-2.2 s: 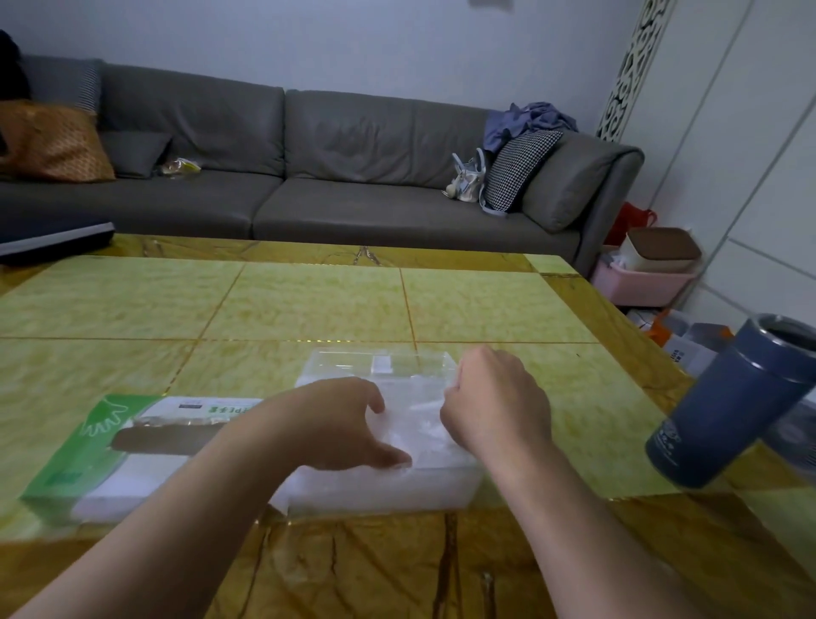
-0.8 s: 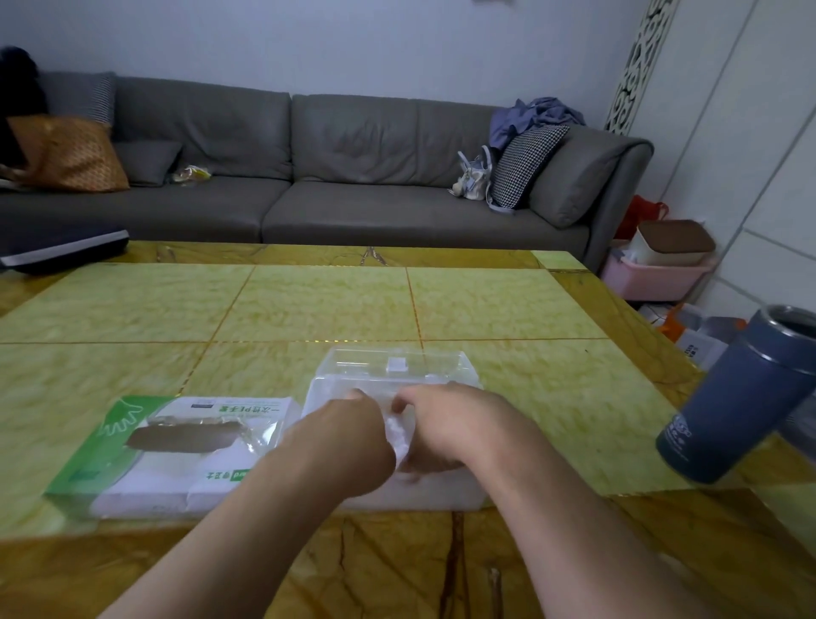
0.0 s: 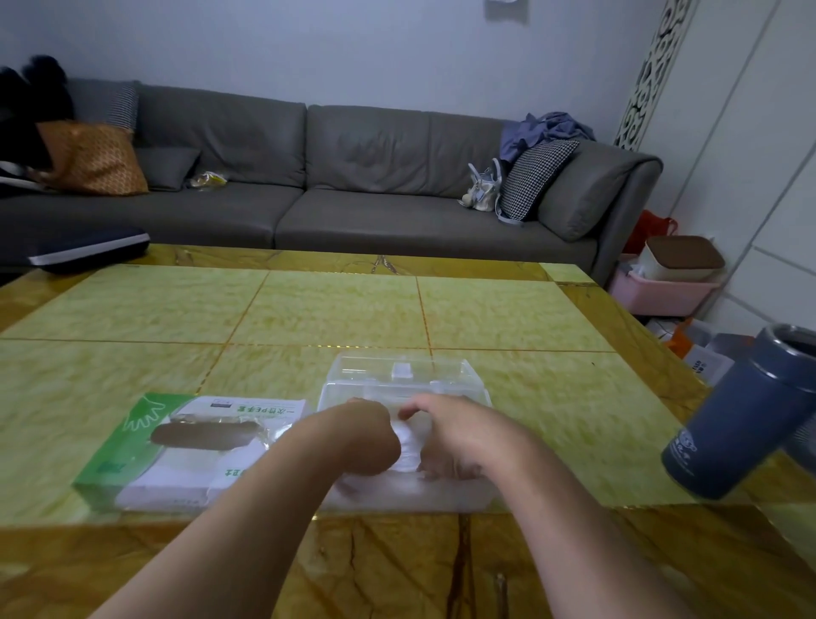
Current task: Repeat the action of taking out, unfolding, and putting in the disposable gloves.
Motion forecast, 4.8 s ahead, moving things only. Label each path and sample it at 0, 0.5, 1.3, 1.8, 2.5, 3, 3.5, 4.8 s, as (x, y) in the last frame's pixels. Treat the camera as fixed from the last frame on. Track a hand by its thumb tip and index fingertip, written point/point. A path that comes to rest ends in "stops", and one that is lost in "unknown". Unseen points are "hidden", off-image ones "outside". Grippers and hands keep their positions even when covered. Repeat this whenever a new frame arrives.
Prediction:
clear disposable plastic glove: (407, 447) (380, 419) (380, 419) (380, 419) (380, 419) hidden hidden hidden
clear disposable plastic glove: hidden hidden hidden (225, 432) (207, 332) (268, 379) (307, 377) (336, 404)
left hand: (367, 435)/(370, 431) (333, 387)/(352, 372) (218, 446)/(200, 472) (239, 435)/(223, 419) (153, 310)/(195, 322) (245, 332)/(251, 348) (281, 341)/(297, 356) (284, 356)/(307, 362)
right hand: (428, 467)/(395, 409) (454, 414)/(428, 404) (271, 514)/(230, 464) (278, 516)/(242, 470) (283, 474)/(257, 470) (278, 434)/(267, 401) (347, 360)/(332, 375) (343, 391)/(341, 403)

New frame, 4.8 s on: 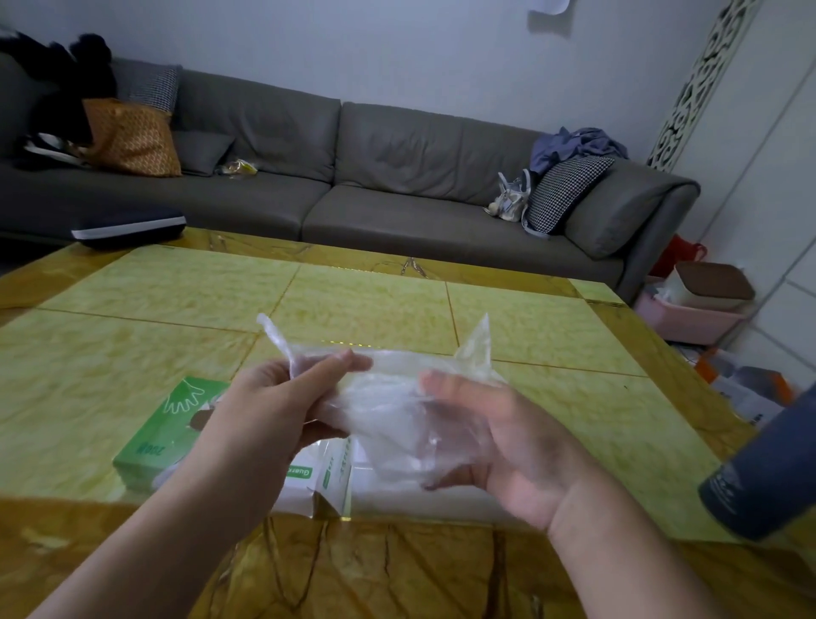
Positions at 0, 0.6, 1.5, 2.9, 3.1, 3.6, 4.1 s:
clear disposable plastic glove: (395, 408) (428, 395) (479, 421) (459, 430) (452, 435) (449, 445) (451, 452)
left hand: (349, 355)/(366, 363) (343, 355)/(358, 355) (447, 409)/(447, 413) (449, 431)/(457, 391) (434, 444)/(425, 415) (413, 467)/(421, 428) (410, 453)/(408, 438)
right hand: (406, 397)/(399, 407) (495, 375)/(489, 378) (500, 389)/(511, 411) (453, 448)/(447, 398) (456, 454)/(446, 412) (462, 479)/(449, 416) (467, 477)/(444, 416)

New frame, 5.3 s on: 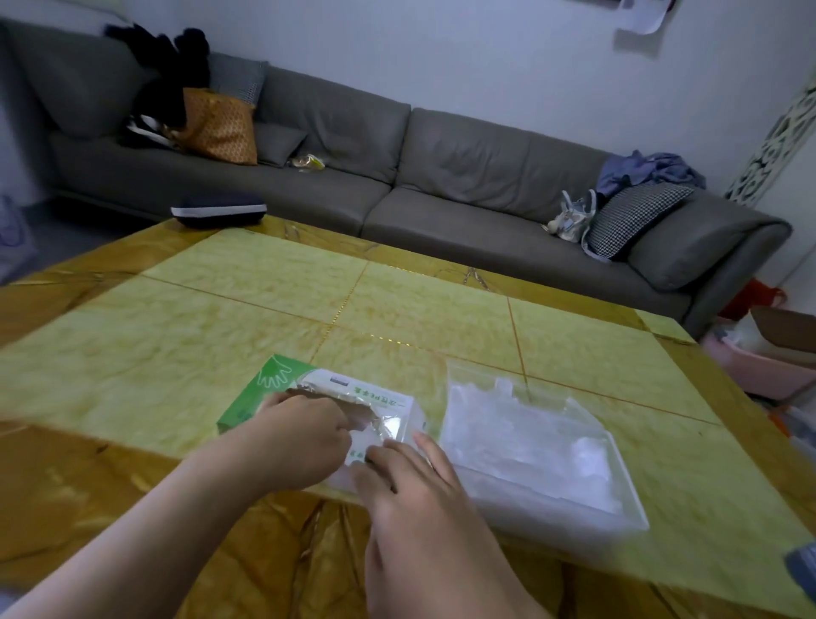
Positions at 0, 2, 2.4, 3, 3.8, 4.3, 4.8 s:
clear disposable plastic glove: hidden hidden (487, 390) (538, 376) (553, 442) (557, 455) (541, 446)
right hand: (360, 522)/(339, 441) (507, 406)/(508, 386) (569, 365)/(559, 405) (659, 355)/(628, 372) (602, 406)/(603, 430) (600, 412)/(610, 381) (543, 461)/(513, 429)

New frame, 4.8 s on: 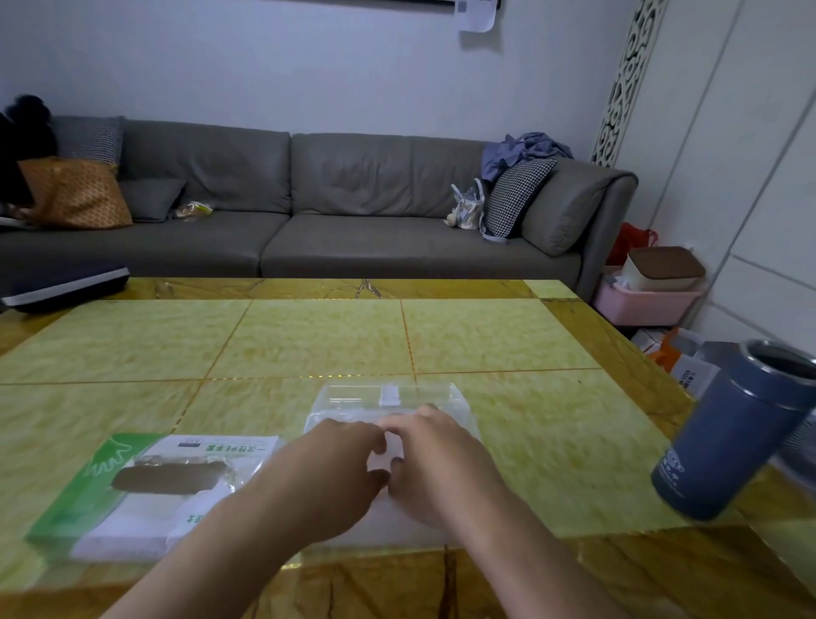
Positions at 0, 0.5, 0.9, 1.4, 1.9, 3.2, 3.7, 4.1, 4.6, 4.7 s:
clear disposable plastic glove: (393, 449) (393, 461) (387, 469) (388, 473) (394, 480) (389, 465) stops
clear disposable plastic glove: hidden hidden hidden hidden hidden hidden hidden (196, 484) (157, 364) (175, 382)
left hand: (388, 467)/(391, 441) (358, 480)/(359, 461) (374, 497)/(362, 463) (336, 478)/(355, 454) (332, 491)/(357, 443) (307, 466)/(351, 431) (186, 491)/(191, 511) (171, 478)/(152, 514) (81, 354)/(100, 344) (89, 355)/(108, 345)
right hand: (398, 463)/(369, 440) (384, 471)/(366, 434) (388, 497)/(378, 439) (391, 522)/(382, 437) (406, 529)/(380, 442) (445, 466)/(412, 450) (204, 604)/(214, 559) (222, 611)/(217, 563) (222, 613)/(211, 572) (213, 547)/(194, 539)

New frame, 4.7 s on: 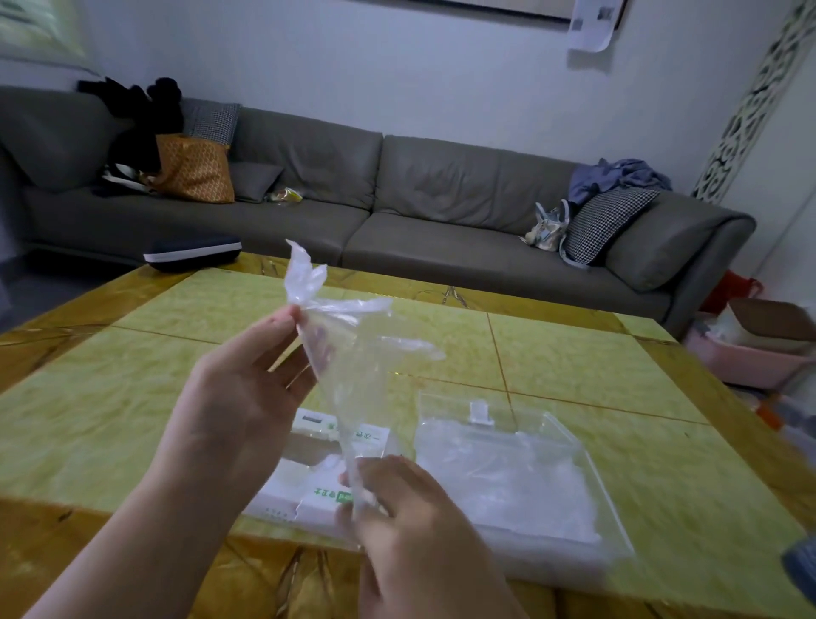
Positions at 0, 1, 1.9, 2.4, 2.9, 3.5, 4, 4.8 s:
clear disposable plastic glove: (351, 364) (478, 436) (540, 496) (531, 486) (522, 488) (511, 498) (508, 500) (516, 503)
left hand: (290, 326)/(309, 320) (426, 415)/(446, 433) (535, 469)/(513, 435) (530, 535)/(498, 466) (539, 532)/(506, 473) (482, 520)/(471, 490) (472, 478)/(495, 437) (462, 493)/(475, 491)
right hand: (368, 527)/(340, 514) (533, 388)/(538, 428) (568, 436)/(604, 471) (573, 454)/(591, 472) (557, 514)/(533, 479) (544, 530)/(520, 487) (534, 531)/(517, 488) (562, 526)/(511, 459)

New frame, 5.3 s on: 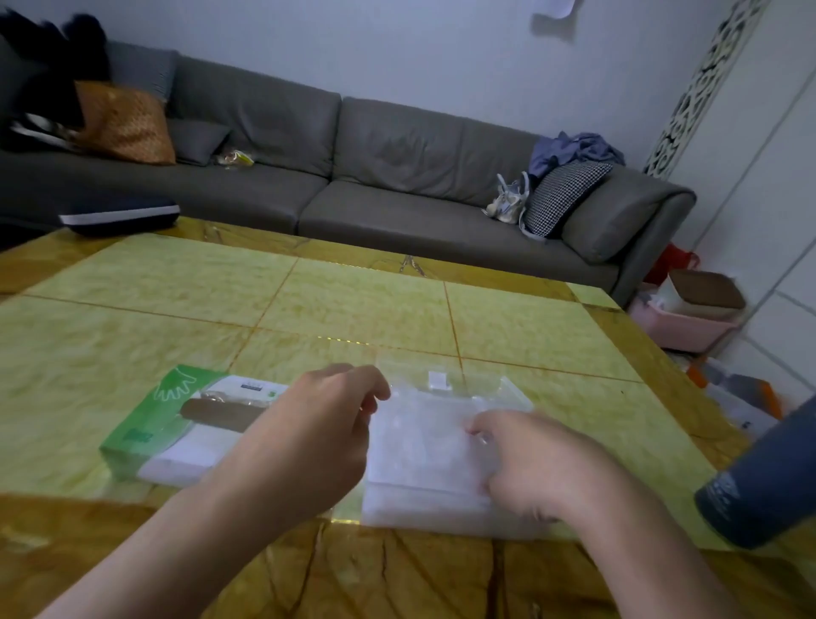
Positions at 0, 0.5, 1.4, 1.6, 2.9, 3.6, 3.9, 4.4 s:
clear disposable plastic glove: (431, 440) (463, 457) (464, 449) (460, 443) (448, 464) (464, 456) (470, 447) (470, 447)
left hand: (362, 400)/(394, 388) (422, 454)/(421, 433) (407, 456)/(417, 452) (409, 450)/(414, 440) (417, 476)/(418, 470) (441, 458)/(435, 447) (451, 434)/(438, 418) (250, 407)/(246, 434)
right hand: (499, 474)/(463, 424) (494, 488)/(477, 429) (519, 466)/(502, 436) (497, 452)/(483, 396) (486, 485)/(498, 471) (514, 470)/(484, 416) (553, 404)/(518, 376) (306, 526)/(288, 464)

